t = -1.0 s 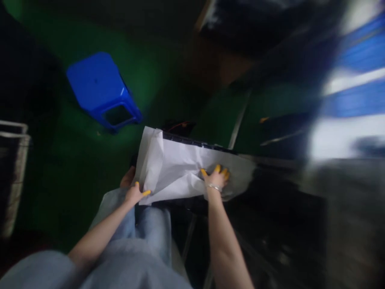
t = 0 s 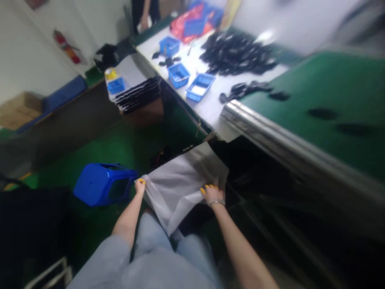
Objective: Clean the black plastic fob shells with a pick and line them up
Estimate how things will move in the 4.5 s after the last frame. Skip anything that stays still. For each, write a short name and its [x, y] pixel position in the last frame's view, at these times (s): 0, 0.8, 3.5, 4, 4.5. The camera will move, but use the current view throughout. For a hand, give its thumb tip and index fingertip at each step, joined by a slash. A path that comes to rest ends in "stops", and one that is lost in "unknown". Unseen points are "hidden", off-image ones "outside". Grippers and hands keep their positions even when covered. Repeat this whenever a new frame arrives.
white foam sheet: [180, 186] [183, 192] [189, 192] [187, 193] [185, 193]
left hand: [144, 178]/[142, 178] [146, 171]/[146, 171] [192, 229]/[194, 208] [180, 233]/[187, 224] [172, 229]/[178, 228]

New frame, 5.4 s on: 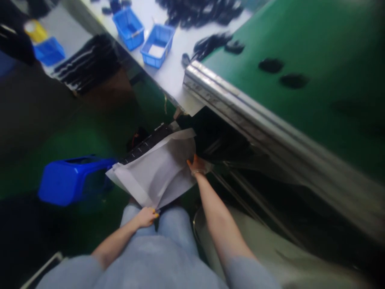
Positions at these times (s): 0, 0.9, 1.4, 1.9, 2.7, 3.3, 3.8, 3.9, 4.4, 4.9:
small blue bin with white paper: [158, 45] [158, 45] [158, 45] [158, 45] [158, 45] [158, 45] [158, 45] [158, 45] [158, 45] [149, 65]
left hand: [154, 218]/[156, 215] [168, 219]/[170, 213] [177, 149]/[188, 144] [177, 134]/[174, 130] [164, 126]/[162, 120] [142, 148]/[141, 149] [140, 149]/[141, 144] [147, 155]/[150, 150] [162, 175]/[162, 158] [149, 162]/[145, 150]
right hand: [188, 160]/[194, 154] [188, 160]/[195, 154] [190, 157]/[197, 151] [195, 161]/[198, 158] [198, 161]/[203, 157] [184, 165]/[191, 156] [187, 172]/[190, 160] [188, 172]/[189, 160] [168, 123]/[169, 117] [153, 87]/[152, 85]

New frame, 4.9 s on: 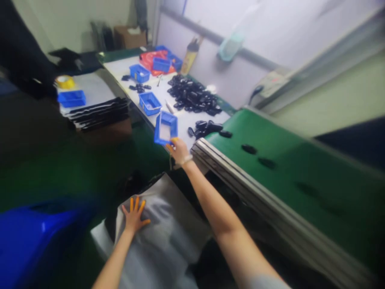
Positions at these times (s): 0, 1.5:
white foam sheet: [158, 237] [148, 228]
small blue bin with white paper: [166, 129] [195, 239]
left hand: [149, 219]/[145, 201] outside/[127, 271]
right hand: [169, 147]/[168, 144] outside/[134, 285]

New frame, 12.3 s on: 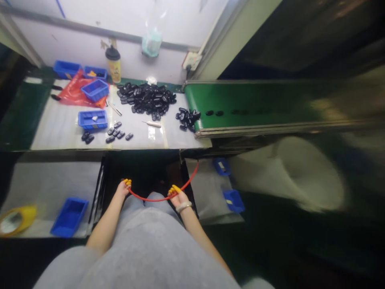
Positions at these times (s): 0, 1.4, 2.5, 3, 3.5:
green air blow gun with red hose: [150, 199] hidden [239, 167] [224, 162] [206, 157]
left hand: [128, 176]/[130, 176] [153, 189]/[150, 189] [161, 167]/[161, 163] [133, 189]/[136, 184] [126, 196]/[126, 196]

